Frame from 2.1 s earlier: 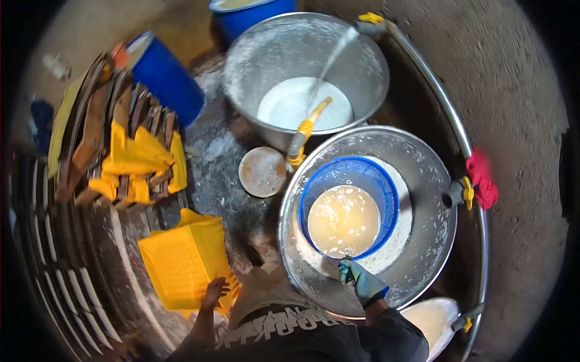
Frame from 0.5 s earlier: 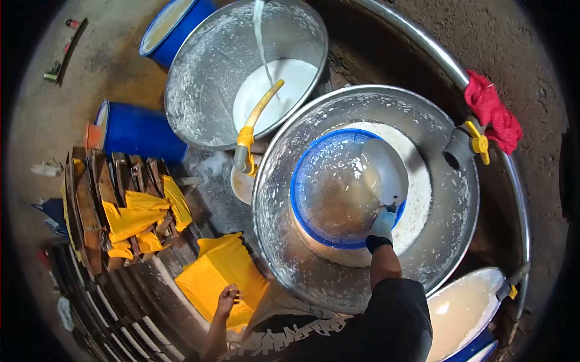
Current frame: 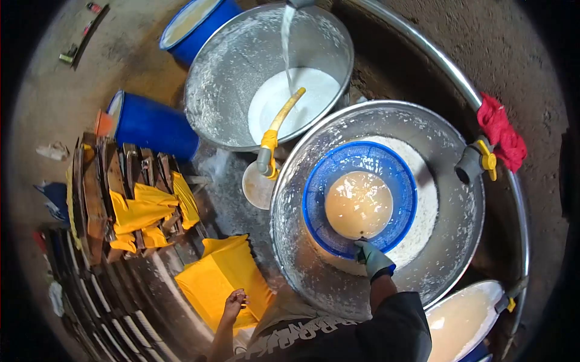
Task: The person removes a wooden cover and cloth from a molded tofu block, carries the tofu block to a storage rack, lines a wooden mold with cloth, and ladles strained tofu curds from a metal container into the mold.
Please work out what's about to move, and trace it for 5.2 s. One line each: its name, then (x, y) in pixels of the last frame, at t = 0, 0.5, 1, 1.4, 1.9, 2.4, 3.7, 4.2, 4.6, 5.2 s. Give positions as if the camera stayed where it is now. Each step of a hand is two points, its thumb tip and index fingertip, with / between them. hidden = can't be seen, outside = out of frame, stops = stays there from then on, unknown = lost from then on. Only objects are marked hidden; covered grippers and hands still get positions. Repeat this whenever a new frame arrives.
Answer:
round metal scoop with black handle: (359, 205) (306, 251) (259, 238) (400, 206) (391, 191) (353, 218) (394, 188) (386, 173) (357, 210) (293, 269)
left hand: (242, 293)/(244, 291) (243, 304)/(246, 303) (224, 311)/(230, 309) (229, 297)/(233, 295) (247, 293)/(248, 292) (245, 297)/(248, 295) (232, 301)/(235, 300) (244, 297)/(246, 296) (244, 297)/(246, 296) (237, 311)/(243, 310)
right hand: (357, 241)/(357, 245) (317, 299)/(320, 303) (289, 291)/(293, 294) (382, 248)/(383, 247) (393, 221)/(391, 224) (353, 254)/(354, 257) (403, 233)/(408, 234) (405, 199)/(408, 202) (363, 243)/(362, 246) (305, 311)/(307, 315)

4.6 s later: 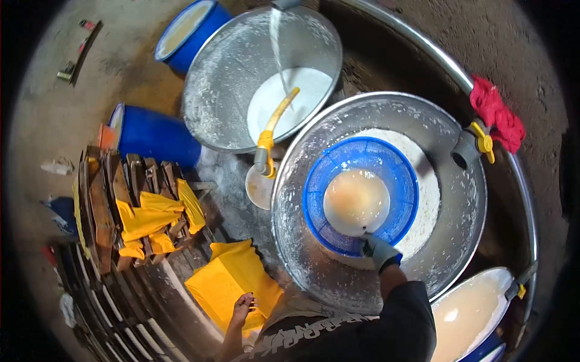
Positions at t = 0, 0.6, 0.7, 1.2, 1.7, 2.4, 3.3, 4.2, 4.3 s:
round metal scoop with black handle: (357, 204) (294, 264) (281, 263) (358, 225) (419, 188) (387, 165) (354, 216) (231, 287) (220, 297)
blue plastic strainer basket: (360, 196) (360, 196) (360, 196) (360, 196) (360, 195) (362, 196) (369, 201) (358, 248) (346, 251)
left hand: (250, 296)/(253, 295) (246, 311)/(252, 310) (245, 314)/(252, 312) (231, 282)/(235, 279) (321, 219)/(312, 213) (324, 229)/(318, 228) (323, 235)/(322, 227) (314, 311)/(319, 306) (309, 315)/(314, 309)
right hand: (365, 237)/(365, 239) (309, 306)/(311, 310) (301, 304)/(303, 309) (342, 281)/(345, 281) (405, 227)/(406, 229) (412, 177)/(419, 177) (365, 254)/(369, 258) (275, 317)/(278, 318) (262, 324)/(264, 324)

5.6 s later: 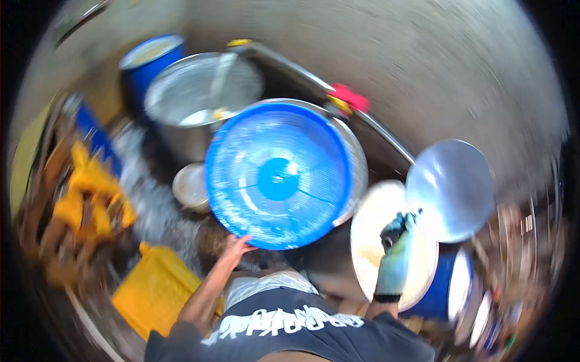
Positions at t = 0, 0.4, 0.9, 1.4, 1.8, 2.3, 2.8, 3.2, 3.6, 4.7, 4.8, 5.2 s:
round metal scoop with black handle: (450, 191) (442, 285) (418, 305) (424, 276) (330, 166) (258, 132) (275, 160) (253, 180) (238, 183) (152, 218) (138, 254) (128, 289)
blue plastic strainer basket: (278, 176) (325, 182) (351, 223) (371, 222) stops
left hand: (252, 236)/(253, 231) (289, 219)/(289, 214) (310, 227)/(310, 227) (281, 218)/(279, 222) (171, 237)/(172, 241) (153, 256)/(156, 258) (161, 226)/(163, 233) (170, 212)/(172, 222) (173, 212)/(173, 220) (190, 310)/(195, 310) (191, 323)/(196, 321) (195, 335)/(200, 333)
right hand: (409, 216)/(401, 217) (412, 286)/(405, 287) (384, 302)/(380, 300) (380, 277)/(375, 275) (295, 199)/(290, 201) (241, 166)/(241, 168) (280, 180)/(285, 181) (268, 185)/(270, 188) (258, 191)/(260, 193) (179, 221)/(181, 219) (163, 255)/(164, 252) (147, 286)/(148, 283)

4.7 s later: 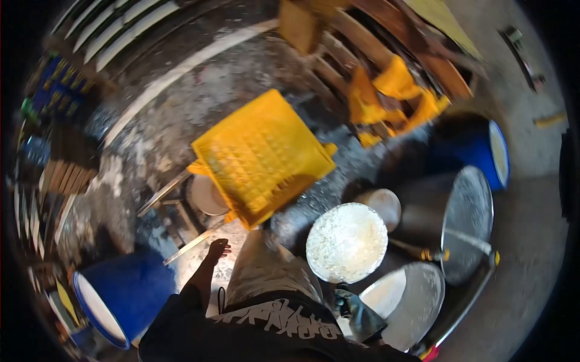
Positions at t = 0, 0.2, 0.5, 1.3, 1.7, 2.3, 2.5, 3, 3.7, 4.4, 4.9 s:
round metal scoop with black handle: (346, 243) (304, 201) (258, 158) (449, 262) (395, 328) (377, 285) (373, 284) (395, 303) (299, 183) (381, 145) (407, 326)
left hand: (228, 239)/(228, 241) (211, 235)/(214, 237) (197, 236)/(199, 238) (243, 209)/(242, 209) (331, 240)/(325, 238) (362, 263)/(354, 257) (357, 261)/(350, 257) (293, 239)/(292, 240) (205, 226)/(207, 228) (217, 217)/(218, 220) (312, 228)/(309, 227)
right hand: (334, 288)/(336, 292) (298, 247)/(302, 252) (262, 196)/(265, 201) (415, 268)/(413, 269) (377, 326)/(374, 326) (359, 299)/(356, 303) (352, 301)/(351, 305) (370, 332)/(370, 336) (294, 226)/(297, 231) (371, 189)/(375, 189) (383, 317)/(382, 318)

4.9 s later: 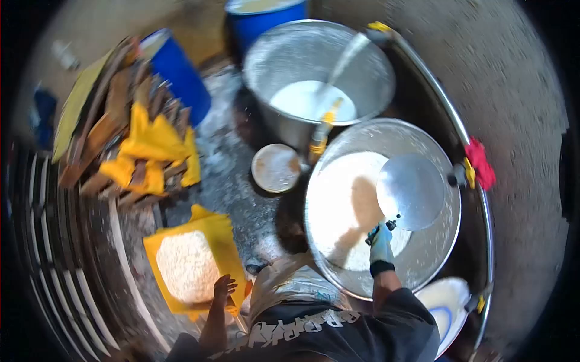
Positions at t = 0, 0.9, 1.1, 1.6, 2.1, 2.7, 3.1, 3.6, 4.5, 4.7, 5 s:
round metal scoop with black handle: (411, 192) (361, 180) (368, 182) (352, 223) (231, 260) (178, 276) (171, 199) (403, 218) (390, 187) (390, 186) (373, 202)
left hand: (227, 277)/(230, 276) (265, 250)/(261, 251) (263, 253)/(261, 254) (237, 288)/(238, 287) (221, 324)/(226, 322) (223, 344)/(227, 342) (213, 328)/(218, 327) (232, 266)/(233, 264) (289, 242)/(285, 242) (280, 247)/(277, 246) (255, 266)/(258, 263)
right hand: (379, 223)/(379, 225) (353, 208)/(357, 212) (368, 213)/(371, 216) (366, 269)/(369, 272) (266, 292)/(269, 296) (201, 286)/(203, 288) (201, 225)/(208, 219) (374, 238)/(374, 241) (377, 210)/(380, 215) (382, 216)/(384, 219) (373, 246)/(376, 249)

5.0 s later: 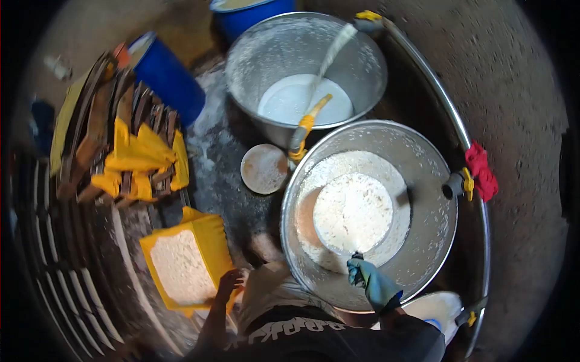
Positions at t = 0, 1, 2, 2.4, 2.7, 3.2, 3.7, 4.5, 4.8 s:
round metal scoop with black handle: (353, 214) (174, 272) (357, 203) (391, 266) (399, 232) (388, 203) (328, 231) (176, 271) (163, 277)
left hand: (234, 272)/(237, 269) (206, 331)/(211, 330) (197, 281)/(201, 279) (250, 255)/(251, 253) (265, 251)/(262, 252) (272, 244)/(271, 244) (228, 276)/(235, 275) (209, 335)/(214, 334) (205, 334)/(210, 333)
right hand: (350, 262)/(353, 265) (197, 287)/(199, 288) (322, 241)/(323, 244) (369, 245)/(367, 245) (374, 224)/(371, 225) (371, 231)/(373, 236) (338, 281)/(341, 286) (202, 288)/(203, 288) (182, 286)/(185, 288)

